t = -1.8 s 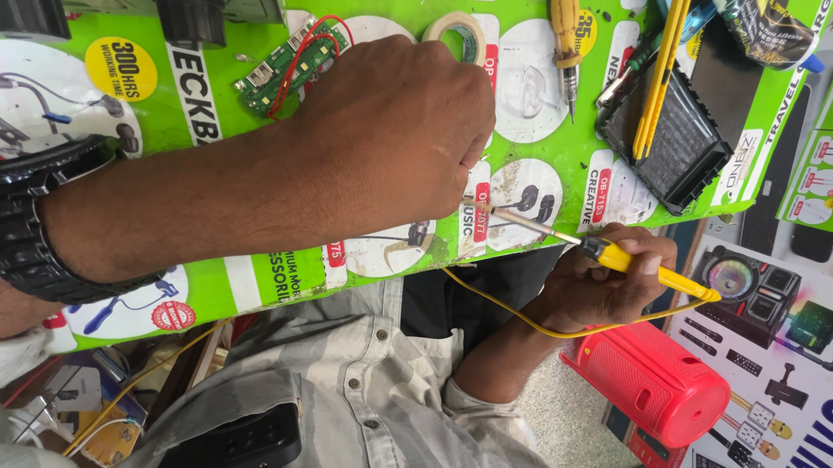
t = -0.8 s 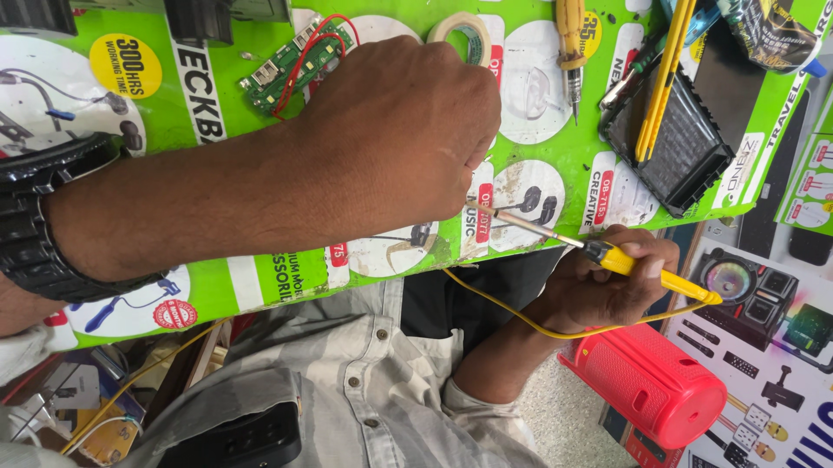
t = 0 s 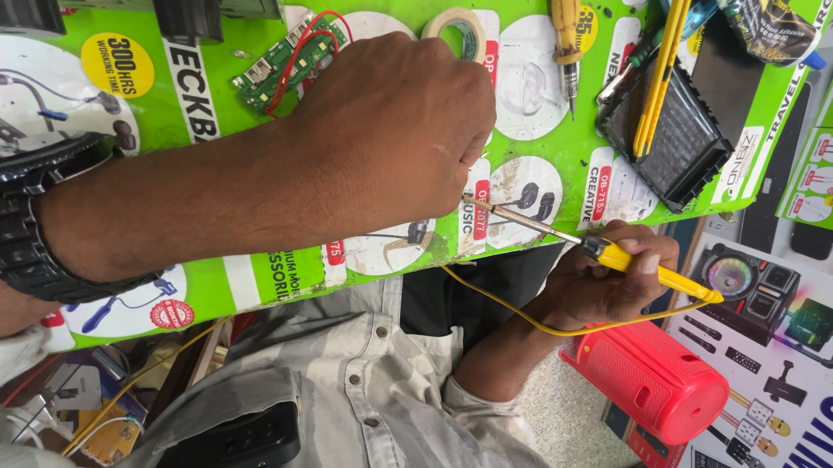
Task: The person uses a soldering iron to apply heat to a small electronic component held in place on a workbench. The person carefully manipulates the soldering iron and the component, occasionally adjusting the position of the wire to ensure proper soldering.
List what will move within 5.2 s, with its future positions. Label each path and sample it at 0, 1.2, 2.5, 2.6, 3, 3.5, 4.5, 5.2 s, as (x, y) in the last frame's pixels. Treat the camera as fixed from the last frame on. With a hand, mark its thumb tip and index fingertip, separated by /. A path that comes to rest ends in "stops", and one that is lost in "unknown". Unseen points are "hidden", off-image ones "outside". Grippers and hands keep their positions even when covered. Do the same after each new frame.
left hand: (434, 167)/(439, 160) (433, 165)/(436, 160) (432, 162)/(436, 157) (432, 164)/(436, 159) (447, 169)/(447, 161) (461, 169)/(461, 171) (469, 168)/(466, 171) (464, 166)/(459, 168)
right hand: (660, 258)/(631, 251) (660, 259)/(630, 250) (660, 254)/(631, 248) (661, 254)/(629, 249) (659, 256)/(629, 249) (652, 253)/(626, 241) stops

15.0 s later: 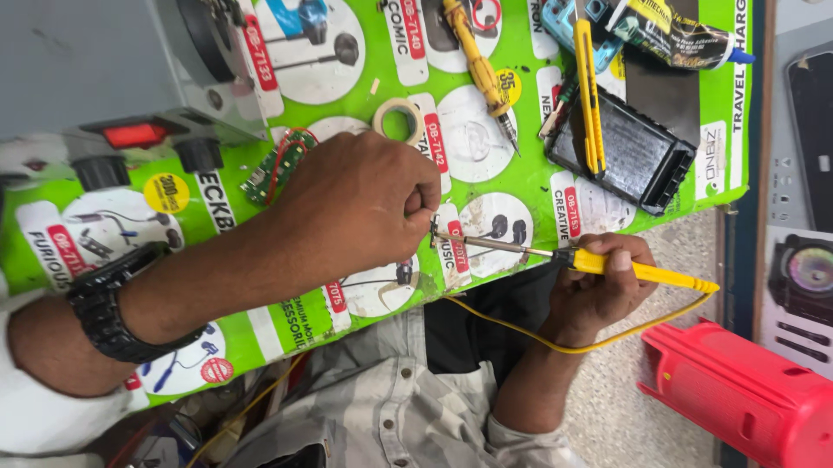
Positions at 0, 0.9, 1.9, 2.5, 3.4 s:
yellow soldering iron: (584, 261) (587, 257) (590, 257) (588, 257) (603, 250)
short thin wire: (435, 218) (432, 218) (431, 217) (430, 217) (435, 173)
left hand: (414, 216)/(416, 215) (413, 214)/(407, 211) (411, 213)/(407, 207) (408, 211)/(408, 208) (419, 186)/(427, 177)
right hand: (627, 257)/(602, 250) (636, 253)/(607, 250) (644, 253)/(613, 247) (639, 253)/(609, 248) (652, 258)/(621, 244)

